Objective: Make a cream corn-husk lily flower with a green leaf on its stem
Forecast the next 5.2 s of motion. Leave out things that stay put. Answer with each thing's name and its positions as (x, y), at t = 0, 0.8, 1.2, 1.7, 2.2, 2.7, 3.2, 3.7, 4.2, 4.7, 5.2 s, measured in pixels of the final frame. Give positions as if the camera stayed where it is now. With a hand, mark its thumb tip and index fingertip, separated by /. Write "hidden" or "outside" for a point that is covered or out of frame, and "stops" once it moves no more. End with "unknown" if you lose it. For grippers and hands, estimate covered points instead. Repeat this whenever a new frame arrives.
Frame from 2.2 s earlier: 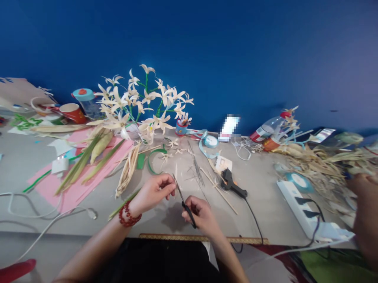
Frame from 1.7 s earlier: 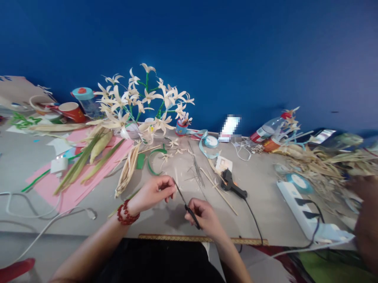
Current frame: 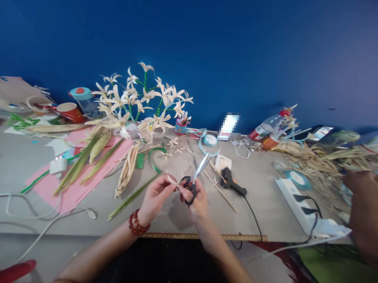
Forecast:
black-handled scissors: (193, 181) (183, 202) (183, 202) (184, 203) (185, 204) (185, 204) (186, 203) (188, 205) (195, 189) (190, 186) (197, 183)
small cream corn-husk petal: (174, 183) (170, 179) (171, 179) (170, 178) (172, 181) (173, 184) (174, 185) (174, 188) (182, 196) (181, 189) (179, 188)
left hand: (176, 184)/(175, 188) (174, 181)/(173, 185) (174, 183)/(173, 186) (175, 183)/(173, 186) (175, 185)/(173, 190) (175, 188)/(172, 192) (177, 188)/(174, 192) (176, 191)/(173, 197) (177, 204)/(177, 207) (177, 202)/(176, 205) (181, 190)/(180, 190)
right hand: (181, 187)/(184, 184) (182, 211)/(185, 208) (181, 212)/(186, 211) (180, 214)/(188, 211) (182, 215)/(189, 212) (182, 214)/(189, 211) (183, 213)/(192, 211) (185, 216)/(195, 213) (182, 201)/(190, 196) (180, 199)/(186, 192) (183, 189)/(188, 186)

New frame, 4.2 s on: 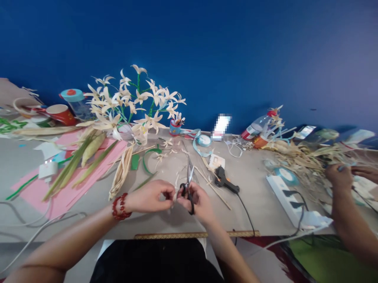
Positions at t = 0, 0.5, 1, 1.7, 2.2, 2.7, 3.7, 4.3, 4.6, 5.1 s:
black-handled scissors: (188, 187) (184, 184) (191, 181) (180, 201) (180, 202) (180, 203) (176, 199) (178, 196) (174, 197) (173, 201)
small cream corn-husk petal: (175, 195) (174, 188) (173, 187) (166, 181) (163, 180) (163, 180) (164, 180) (162, 180) (160, 178) (163, 180)
left hand: (171, 203)/(171, 205) (171, 201)/(170, 204) (174, 189)/(174, 188) (169, 183)/(169, 185) (168, 184)/(165, 187) (168, 184)/(165, 186) (168, 181)/(167, 183) (166, 181)/(164, 182) stops
right hand: (176, 200)/(184, 195) (174, 198)/(180, 191) (176, 188)/(181, 185) (177, 210)/(180, 208) (177, 214)/(183, 211) (176, 213)/(185, 211) (174, 207)/(176, 209) (181, 204)/(185, 196) (179, 208)/(180, 200) (170, 183)/(166, 184)

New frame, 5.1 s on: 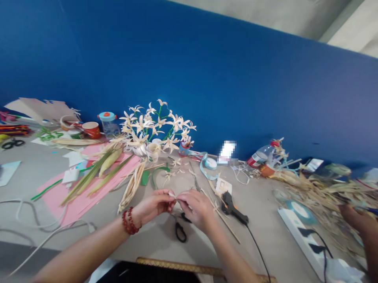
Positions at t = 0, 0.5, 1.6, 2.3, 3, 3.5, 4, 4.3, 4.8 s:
left hand: (175, 198)/(174, 202) (173, 197)/(174, 199) (170, 197)/(170, 202) (166, 193)/(168, 196) (169, 195)/(172, 193) (170, 196)/(173, 196) (169, 195)/(170, 197) (168, 194)/(168, 200) (169, 195)/(170, 197)

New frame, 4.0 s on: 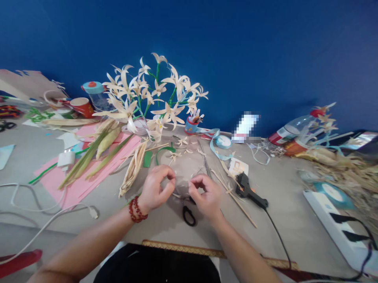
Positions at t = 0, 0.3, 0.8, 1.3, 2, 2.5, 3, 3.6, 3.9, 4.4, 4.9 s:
left hand: (174, 180)/(175, 181) (173, 178)/(173, 185) (174, 179)/(176, 182) (179, 184)/(181, 187) (179, 185)/(179, 190) (178, 184)/(179, 190) (177, 183)/(177, 189) stops

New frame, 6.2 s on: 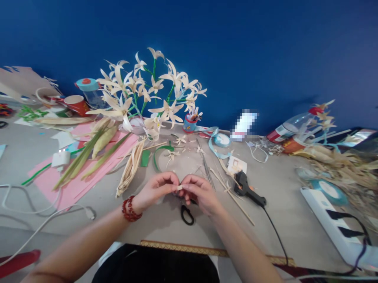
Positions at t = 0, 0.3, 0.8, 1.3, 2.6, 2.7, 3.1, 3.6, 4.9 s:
small cream corn-husk petal: (180, 187) (185, 183) (191, 180) (183, 189) (209, 147) stops
left hand: (180, 187)/(177, 188) (173, 179)/(174, 182) (175, 181)/(175, 184) (181, 186)/(178, 182) (201, 146)/(200, 142) unknown
right hand: (183, 185)/(183, 188) (189, 180)/(191, 184) (192, 178)/(193, 181) (184, 182)/(184, 184) (175, 187)/(175, 191) (175, 187)/(174, 192) (175, 186)/(174, 190) (177, 184)/(176, 189) (178, 184)/(176, 187)

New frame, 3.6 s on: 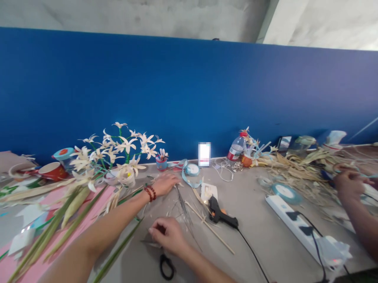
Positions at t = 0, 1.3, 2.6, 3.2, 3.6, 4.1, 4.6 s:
left hand: (174, 185)/(182, 184) (186, 186)/(189, 184) (218, 189)/(218, 191) (170, 182)/(171, 176) (172, 178)/(175, 178) (183, 179)/(183, 179) (168, 177)/(169, 178)
right hand: (151, 230)/(151, 236) (153, 230)/(152, 234) (147, 238)/(148, 239) (155, 223)/(155, 230) (155, 224)/(156, 229) (158, 224)/(157, 228) (154, 225)/(155, 230)

